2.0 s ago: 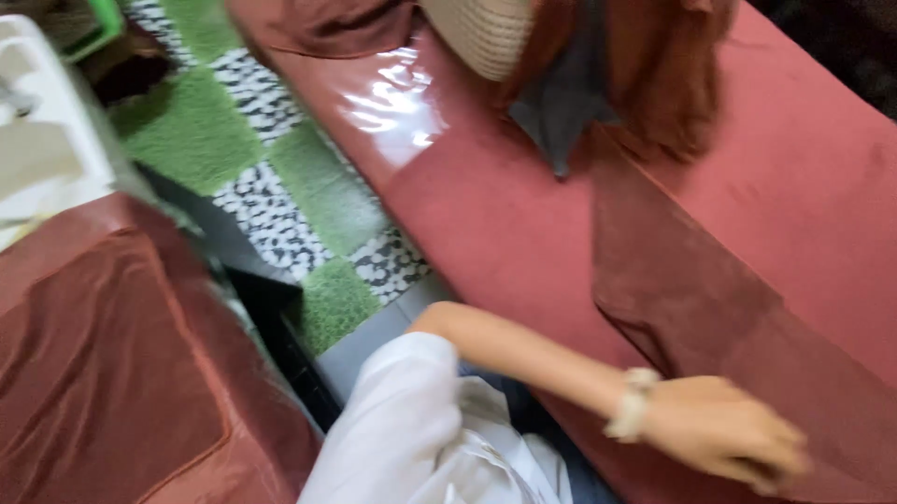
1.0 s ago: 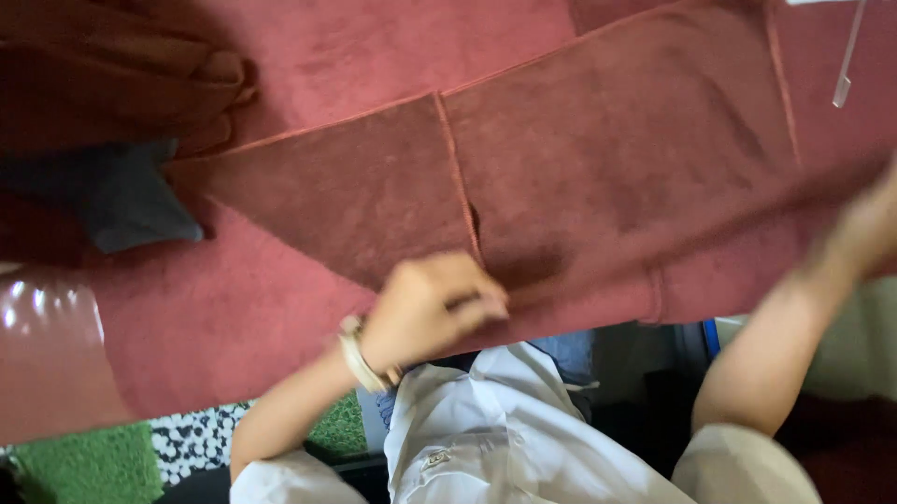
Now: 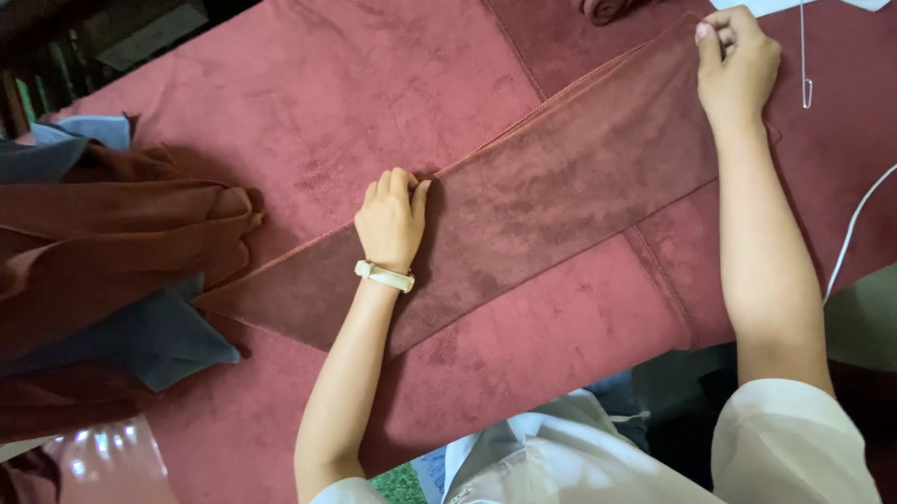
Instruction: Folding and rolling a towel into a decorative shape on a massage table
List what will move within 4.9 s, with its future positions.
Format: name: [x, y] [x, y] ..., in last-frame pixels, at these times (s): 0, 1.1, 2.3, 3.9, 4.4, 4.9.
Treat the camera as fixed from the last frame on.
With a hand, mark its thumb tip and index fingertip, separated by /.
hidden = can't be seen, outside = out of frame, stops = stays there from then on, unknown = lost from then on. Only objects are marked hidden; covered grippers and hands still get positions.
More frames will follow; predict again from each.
maroon-brown towel: [505, 210] [514, 204] [490, 224] [507, 303] [582, 449] [476, 239]
left hand: [424, 181]/[408, 191] [499, 229]/[488, 178] [393, 361]/[378, 362] [299, 465]/[300, 451] outside [221, 312]/[225, 310]
right hand: [709, 23]/[706, 26] [633, 78]/[636, 34] [555, 162]/[535, 117] unknown

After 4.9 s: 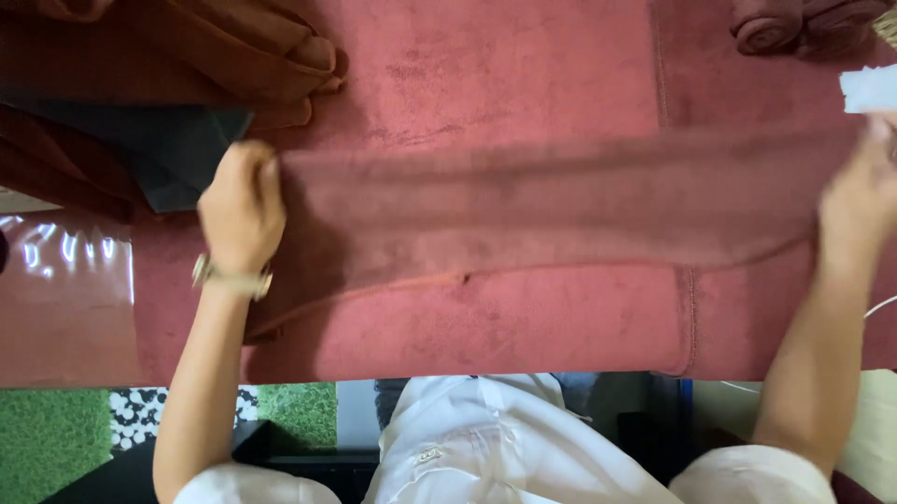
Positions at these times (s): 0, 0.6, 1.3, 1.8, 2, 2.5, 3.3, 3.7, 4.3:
maroon-brown towel: [540, 203] [518, 180] [524, 179] [515, 179] [517, 180] [516, 183] stops
left hand: [267, 163]/[269, 162] [395, 206]/[373, 198] [461, 258]/[463, 251] [465, 255]/[458, 262] [464, 254]/[456, 260] [486, 181]/[467, 135] [295, 258]/[251, 210] [243, 289]/[235, 283] [193, 293]/[208, 281]
right hand: [882, 126]/[872, 107] [752, 102]/[779, 74] [489, 264]/[487, 254] [488, 248]/[491, 249] [488, 257]/[491, 251] [478, 194]/[470, 128] [467, 206]/[443, 175] stops

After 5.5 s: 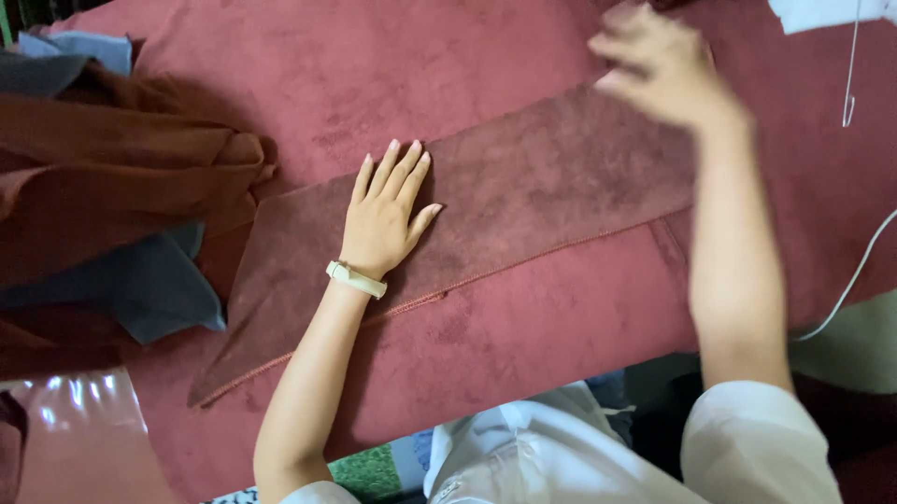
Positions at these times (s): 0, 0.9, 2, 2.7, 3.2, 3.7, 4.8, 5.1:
maroon-brown towel: [462, 210] [478, 204] [448, 213] [415, 233] [421, 225] [428, 225] [409, 235] [410, 232]
left hand: [441, 203]/[428, 155] [440, 205]/[428, 156] [442, 203]/[432, 159] [471, 185]/[483, 190] [463, 176]/[425, 110] [468, 127]/[470, 134] [473, 131]/[448, 130] [479, 135]/[453, 105]
right hand: [602, 82]/[595, 42] [696, 81]/[719, 71] [576, 116]/[562, 85] [486, 176]/[470, 144] [483, 179]/[470, 159] [503, 156]/[495, 145] [524, 239]/[532, 220] [523, 241]/[539, 230]

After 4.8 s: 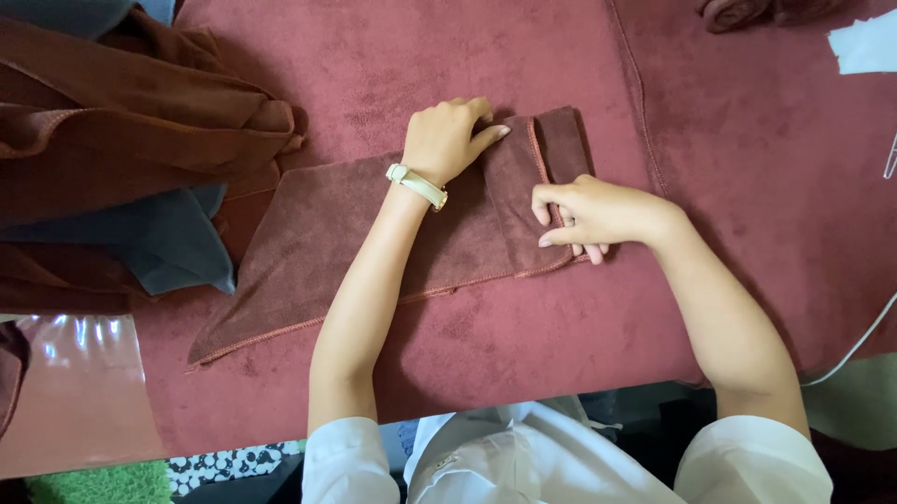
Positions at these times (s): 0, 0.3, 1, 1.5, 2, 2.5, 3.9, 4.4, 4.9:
maroon-brown towel: [428, 224] [429, 221] [421, 218] [408, 226] [395, 232] [390, 231] [388, 229] [390, 228] [449, 281]
left hand: [507, 128]/[482, 124] [512, 134]/[492, 99] [527, 250]/[518, 153] [523, 250]/[505, 155] [488, 246]/[485, 101] [477, 155]/[457, 104] [484, 238]/[471, 149] [481, 234]/[469, 147] [535, 327]/[556, 245]
right hand: [542, 245]/[554, 227] [542, 247]/[560, 238] [594, 194]/[593, 167] [524, 195]/[527, 155] [492, 213]/[497, 197] [464, 257]/[467, 236] [531, 200]/[505, 201] [494, 204]/[496, 208] [551, 310]/[555, 309]

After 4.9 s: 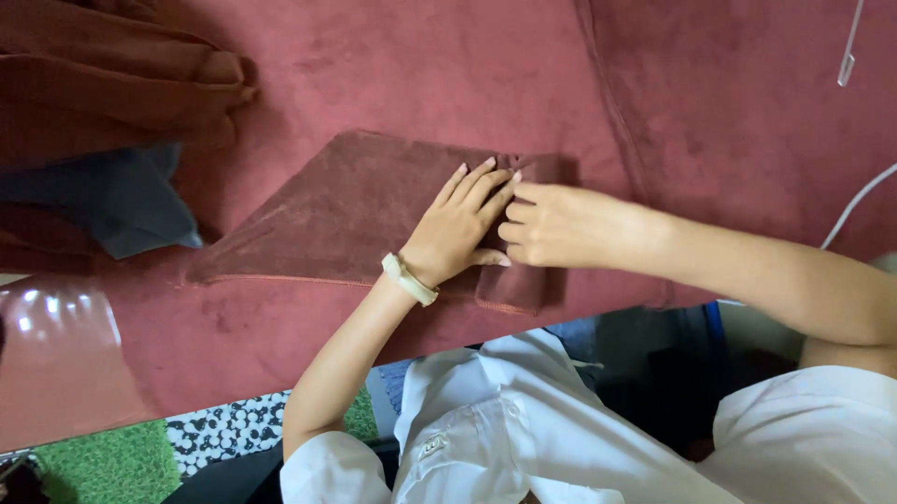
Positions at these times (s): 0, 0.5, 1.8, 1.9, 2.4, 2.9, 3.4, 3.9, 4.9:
maroon-brown towel: [413, 224] [425, 227] [399, 220] [399, 220] [396, 217] [395, 219] [396, 219] [389, 222] [377, 221]
left hand: [504, 266]/[518, 180] [556, 303]/[522, 281] [524, 312]/[491, 289] [517, 300]/[488, 285] [500, 299]/[481, 285] [482, 301]/[465, 288] [465, 300]/[451, 289] [423, 208]/[417, 161] [476, 295]/[454, 262]
right hand: [515, 243]/[519, 243] [543, 240]/[529, 250] [487, 237]/[485, 222] [488, 239]/[486, 223] [476, 228]/[485, 216] [478, 290]/[466, 240] [452, 263]/[462, 234] [437, 241]/[451, 228] [420, 231]/[453, 221]

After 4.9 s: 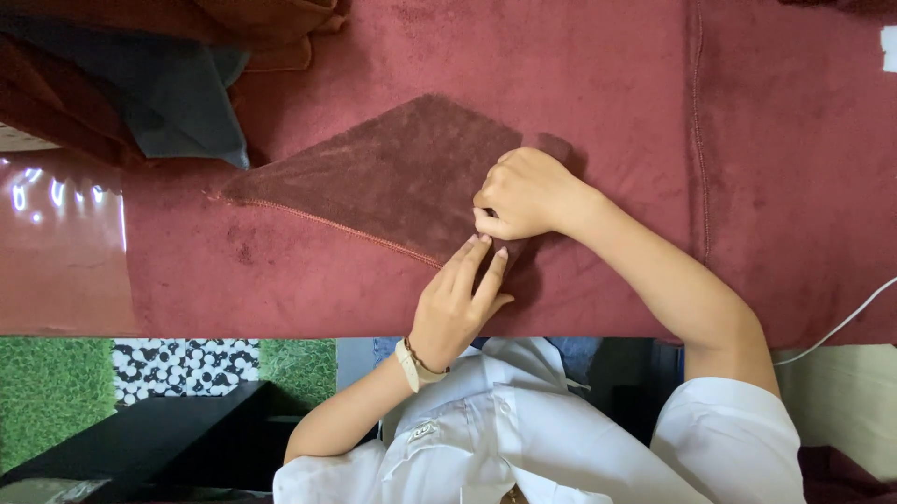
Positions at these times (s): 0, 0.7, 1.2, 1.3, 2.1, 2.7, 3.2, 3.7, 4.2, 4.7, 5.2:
maroon-brown towel: [435, 189] [429, 186] [447, 206] [446, 208] [432, 198] [446, 214] [452, 217] [455, 220] [452, 213] [444, 218] [456, 234]
left hand: [516, 288]/[504, 250] [483, 256]/[460, 239] [482, 284]/[465, 267] [473, 278]/[462, 262] [455, 284]/[439, 249] [429, 243]/[432, 190] [423, 269]/[431, 234] [476, 291]/[451, 266] [447, 282]/[427, 253] [313, 202]/[298, 195] [387, 285]/[370, 294]
right hand: [473, 210]/[507, 210] [471, 256]/[474, 212] [475, 266]/[488, 241] [465, 250]/[482, 234] [451, 267]/[451, 222] [441, 244]/[463, 223] [444, 248]/[466, 229] [443, 250]/[448, 230] [470, 272]/[444, 228] [474, 265]/[446, 230] [477, 271]/[463, 226]

